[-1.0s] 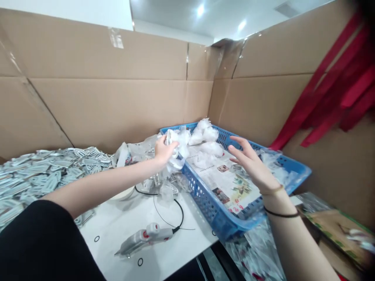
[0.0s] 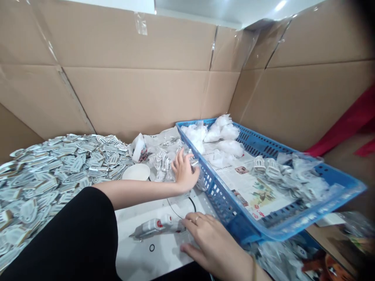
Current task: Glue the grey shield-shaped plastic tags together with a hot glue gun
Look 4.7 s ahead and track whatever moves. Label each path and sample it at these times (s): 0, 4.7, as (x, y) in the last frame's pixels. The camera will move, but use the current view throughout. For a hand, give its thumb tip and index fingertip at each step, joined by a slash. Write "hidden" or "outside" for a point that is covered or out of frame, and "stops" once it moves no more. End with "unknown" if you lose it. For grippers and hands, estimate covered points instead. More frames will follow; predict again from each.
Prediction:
bunch of bagged grey tags: (193, 168) (158, 216)
left hand: (195, 169)/(194, 158) outside
right hand: (184, 247)/(184, 236) outside

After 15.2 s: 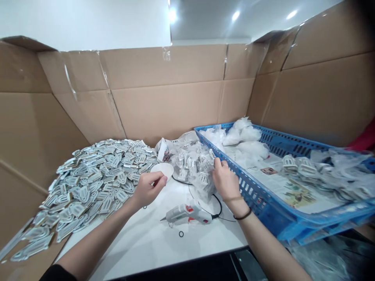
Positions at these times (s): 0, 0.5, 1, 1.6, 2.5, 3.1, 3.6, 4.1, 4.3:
white and red hot glue gun: (186, 214) (186, 214) (186, 214) (186, 214) (203, 161) (202, 168) (191, 178) (195, 173) (194, 173)
small clear plastic bag: (210, 159) (173, 159) (160, 171) (158, 170) (166, 193) (172, 198) (173, 201) stops
grey shield-shaped plastic tag: hidden (180, 157) (168, 173) (167, 173) (158, 205) (160, 207) (159, 205) (159, 204) (161, 201)
left hand: (164, 176)/(161, 189) (173, 166)/(172, 161) (156, 166)/(155, 174) (164, 178)/(157, 167) (158, 194)/(156, 199) (157, 188)/(156, 196) (170, 200)/(173, 180) (159, 206)/(162, 203) (159, 200)/(158, 204)
right hand: (217, 169)/(215, 165) (174, 167)/(179, 155) (164, 181)/(166, 168) (175, 173)/(176, 169) (192, 170)/(191, 176) (194, 176)/(187, 172) (184, 191)/(197, 204) (190, 185)/(194, 191) (190, 187)/(196, 196)

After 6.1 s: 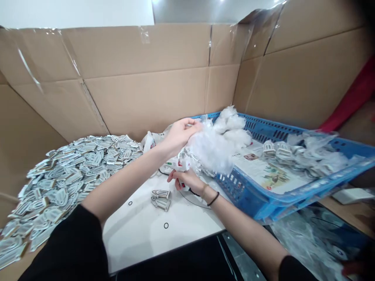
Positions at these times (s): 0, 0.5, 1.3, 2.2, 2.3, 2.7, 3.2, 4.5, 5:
small clear plastic bag: (210, 148) (215, 142) hidden hidden hidden hidden hidden hidden hidden
grey shield-shaped plastic tag: (161, 194) (161, 194) (155, 197) (149, 194) (149, 194) (149, 194) (150, 194) (152, 192) (147, 185)
grey shield-shaped plastic tag: (162, 203) (162, 203) (160, 204) (150, 205) stops
left hand: (203, 123)/(200, 127) (162, 130)/(165, 131) (160, 198)/(160, 191) (147, 169)/(149, 170) (147, 169)/(149, 170) (147, 163)/(148, 165) (149, 185)/(155, 190) (159, 190)/(157, 185) (153, 177)/(152, 177)
right hand: (173, 177)/(170, 181) (178, 169)/(175, 171) (176, 171)/(173, 175) stops

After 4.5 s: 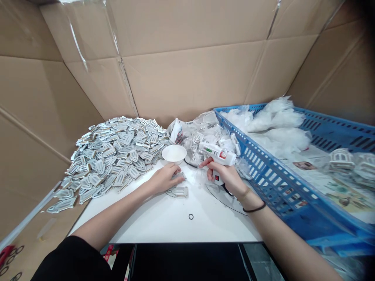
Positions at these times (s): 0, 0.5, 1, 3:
white and red hot glue gun: (217, 155) (219, 155) (211, 166) (203, 172)
grey shield-shaped plastic tag: (178, 179) (176, 171) (169, 167) (173, 171)
left hand: (183, 178)/(181, 173) (181, 165)/(179, 164) (174, 160)/(174, 165) (181, 168)/(177, 168)
right hand: (207, 165)/(204, 167) (208, 164)/(203, 166) (201, 179)/(196, 178) (196, 182)/(206, 187)

